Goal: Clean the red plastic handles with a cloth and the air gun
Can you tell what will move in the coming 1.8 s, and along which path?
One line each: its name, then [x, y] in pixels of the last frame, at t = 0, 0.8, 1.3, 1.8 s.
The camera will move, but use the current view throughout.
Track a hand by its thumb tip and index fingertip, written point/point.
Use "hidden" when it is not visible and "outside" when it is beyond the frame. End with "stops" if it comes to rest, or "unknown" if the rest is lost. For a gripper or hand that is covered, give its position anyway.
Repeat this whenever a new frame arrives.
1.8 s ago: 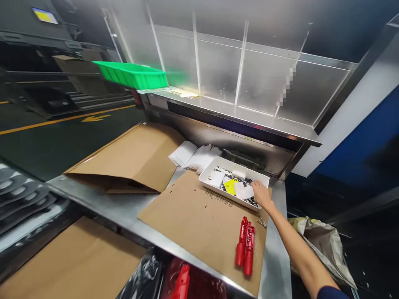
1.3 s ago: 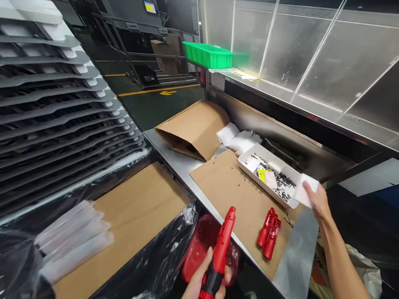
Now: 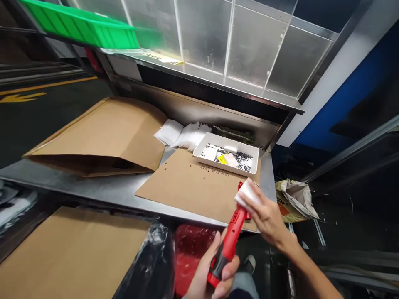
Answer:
red plastic handle with black grip: [229, 241] [227, 253] [230, 256] [232, 250]
white folded cloth: [247, 194] [240, 223] [256, 227] [248, 221]
left hand: [218, 236]/[225, 268] [226, 246]/[230, 257] [233, 254]/[231, 268] [228, 246]/[230, 263]
right hand: [243, 225]/[231, 210] [246, 235]/[232, 223] [256, 252]/[238, 243] [246, 249]/[230, 239]

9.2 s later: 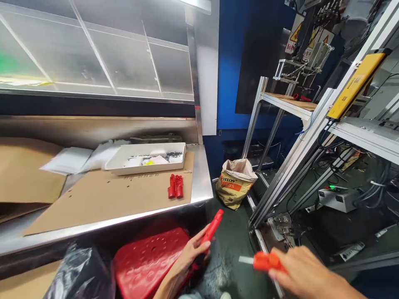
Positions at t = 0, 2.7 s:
red plastic handle with black grip: [208, 235] [173, 285]
left hand: [210, 242]/[212, 229] [153, 285]/[179, 269]

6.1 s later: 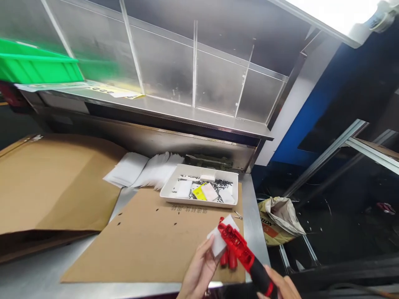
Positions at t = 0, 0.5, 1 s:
white foam sleeve: [221, 235] [268, 253] [294, 275]
left hand: [215, 237]/[217, 227] [262, 248]/[262, 243] outside/[298, 284]

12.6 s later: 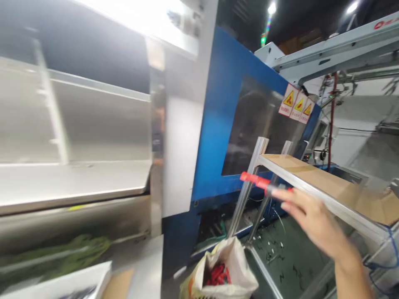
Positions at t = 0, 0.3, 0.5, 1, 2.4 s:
red plastic handle with black grip: [263, 184] outside hidden hidden hidden
right hand: [282, 202]/[269, 193] outside unknown

